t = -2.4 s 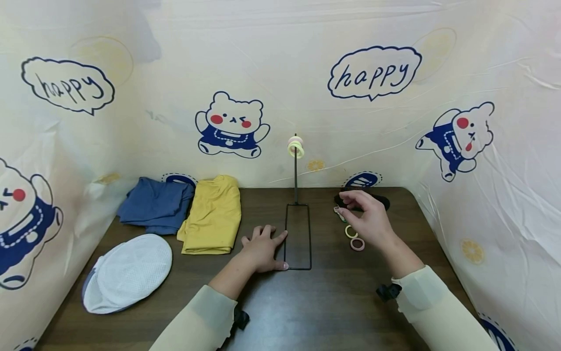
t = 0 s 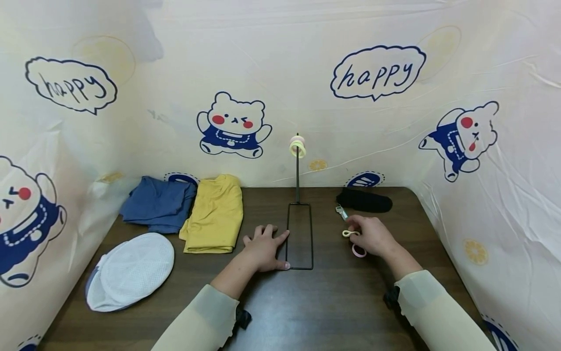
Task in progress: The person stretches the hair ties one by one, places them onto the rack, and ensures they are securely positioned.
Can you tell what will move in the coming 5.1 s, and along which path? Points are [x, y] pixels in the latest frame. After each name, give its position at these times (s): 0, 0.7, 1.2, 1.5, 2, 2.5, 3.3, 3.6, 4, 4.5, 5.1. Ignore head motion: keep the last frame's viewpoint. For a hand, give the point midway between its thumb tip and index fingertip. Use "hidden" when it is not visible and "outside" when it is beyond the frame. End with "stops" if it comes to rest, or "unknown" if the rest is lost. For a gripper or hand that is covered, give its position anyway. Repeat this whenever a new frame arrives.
yellow hair tie: [351, 233] [338, 226] [331, 218] [325, 214] [317, 208] [306, 202] [301, 180] [299, 166] [300, 155] stops
right hand: [339, 230] [328, 223] [321, 216] [316, 213] [307, 206] [296, 201] [291, 184] [291, 173] [292, 160] [298, 166] [320, 195]

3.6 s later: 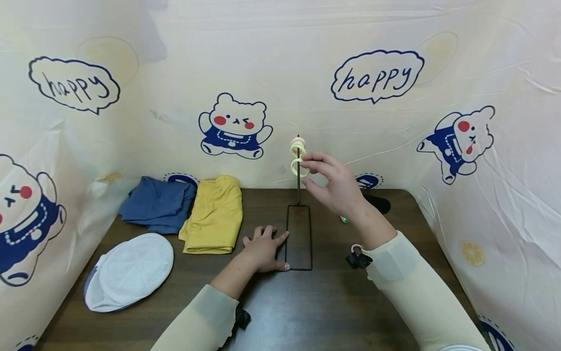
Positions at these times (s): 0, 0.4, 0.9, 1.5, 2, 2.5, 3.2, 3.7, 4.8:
yellow hair tie: [300, 167] [300, 156] stops
pink hair tie: [357, 250] [357, 250] [357, 250] [357, 250] [357, 250] [357, 250] [357, 251] [355, 244] [327, 222]
right hand: [292, 174] [293, 161] [298, 167] [320, 195] [334, 218] [345, 240] [348, 250] [344, 246] [319, 226]

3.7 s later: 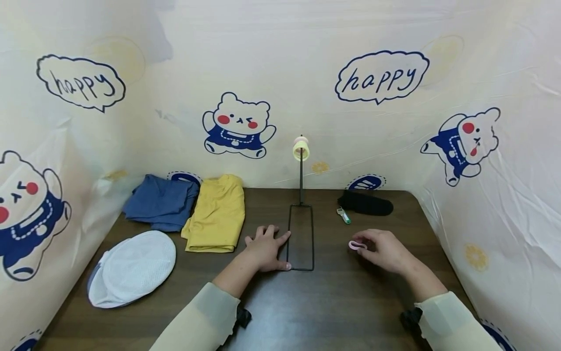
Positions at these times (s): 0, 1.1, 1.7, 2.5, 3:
pink hair tie: [358, 245] [331, 224] [319, 211] [308, 194] [305, 170]
right hand: [346, 247] [322, 227] [309, 214] [297, 198] [294, 178]

